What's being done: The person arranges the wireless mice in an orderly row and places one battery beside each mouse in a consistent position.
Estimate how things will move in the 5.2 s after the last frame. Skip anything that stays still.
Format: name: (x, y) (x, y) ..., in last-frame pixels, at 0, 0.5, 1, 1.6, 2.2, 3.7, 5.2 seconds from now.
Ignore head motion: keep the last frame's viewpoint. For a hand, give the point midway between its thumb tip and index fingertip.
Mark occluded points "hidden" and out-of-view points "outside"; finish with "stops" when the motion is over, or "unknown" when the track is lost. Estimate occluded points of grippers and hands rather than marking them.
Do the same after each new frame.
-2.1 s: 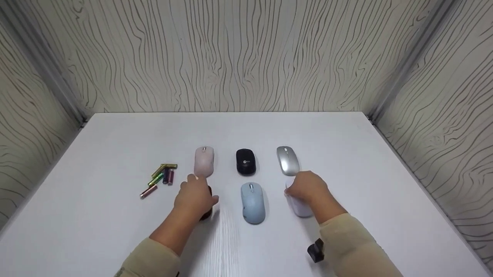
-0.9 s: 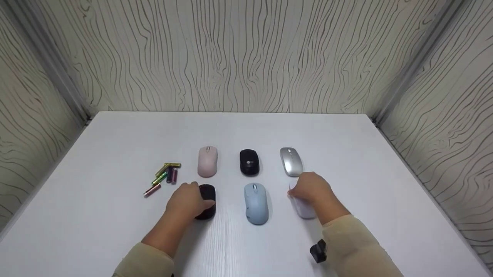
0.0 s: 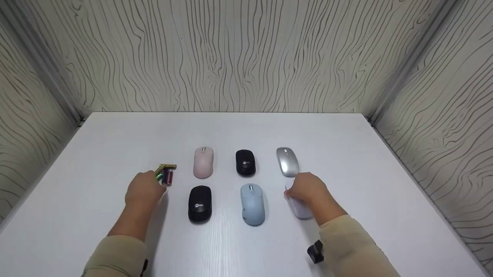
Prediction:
left hand: (165, 192) (156, 196) (152, 197) (167, 197) (189, 178) (191, 168) (196, 168)

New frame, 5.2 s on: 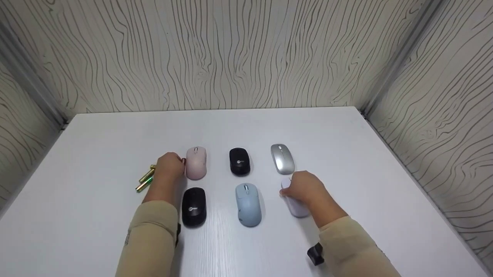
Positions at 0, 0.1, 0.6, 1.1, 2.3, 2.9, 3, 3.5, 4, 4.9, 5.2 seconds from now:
gold battery: (146, 175) (146, 175) hidden hidden hidden hidden hidden (171, 157) (195, 152) hidden hidden
left hand: (189, 169) (189, 170) (177, 165) (159, 168) (153, 181) (152, 180) (153, 179) (176, 168) (200, 164) (227, 165) (229, 166)

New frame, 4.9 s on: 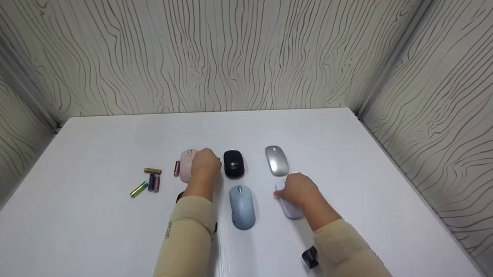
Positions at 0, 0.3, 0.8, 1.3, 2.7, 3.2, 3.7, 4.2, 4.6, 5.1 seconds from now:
left hand: (221, 167) (223, 168) (222, 169) (222, 167) (225, 166) (224, 166) (212, 164) (189, 161) (177, 170) (164, 176)

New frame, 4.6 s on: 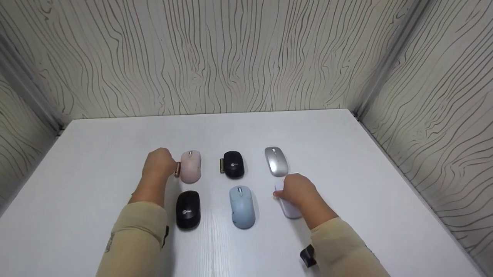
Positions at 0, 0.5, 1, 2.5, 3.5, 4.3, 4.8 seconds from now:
red battery: hidden hidden hidden hidden (219, 157) (253, 161) (263, 160)
left hand: (178, 171) (165, 177) (163, 184) (167, 180) (222, 165) (257, 171) (264, 167)

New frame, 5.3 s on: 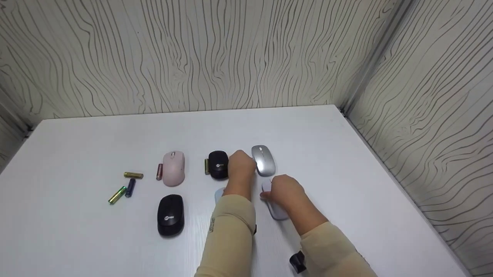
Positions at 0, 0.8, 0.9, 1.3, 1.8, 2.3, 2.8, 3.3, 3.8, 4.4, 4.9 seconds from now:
dark blue battery: (130, 188) (130, 188) (130, 188) (130, 188) (130, 188) (130, 188) hidden hidden hidden hidden (143, 184)
left hand: (255, 169) (254, 164) (254, 164) (255, 165) (238, 161) (201, 156) (164, 164) (143, 183) (133, 191) (138, 191) (146, 194)

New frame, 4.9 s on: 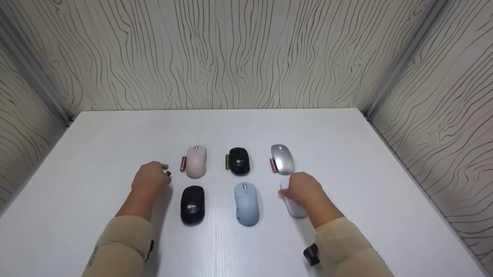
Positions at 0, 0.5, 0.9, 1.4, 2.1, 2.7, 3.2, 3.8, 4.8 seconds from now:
dark blue battery: (168, 174) (171, 187) (174, 195) (176, 199) stops
left hand: (171, 184) (176, 198) (179, 203) (181, 207) (184, 204) (183, 204) (182, 204) (174, 198) (149, 186)

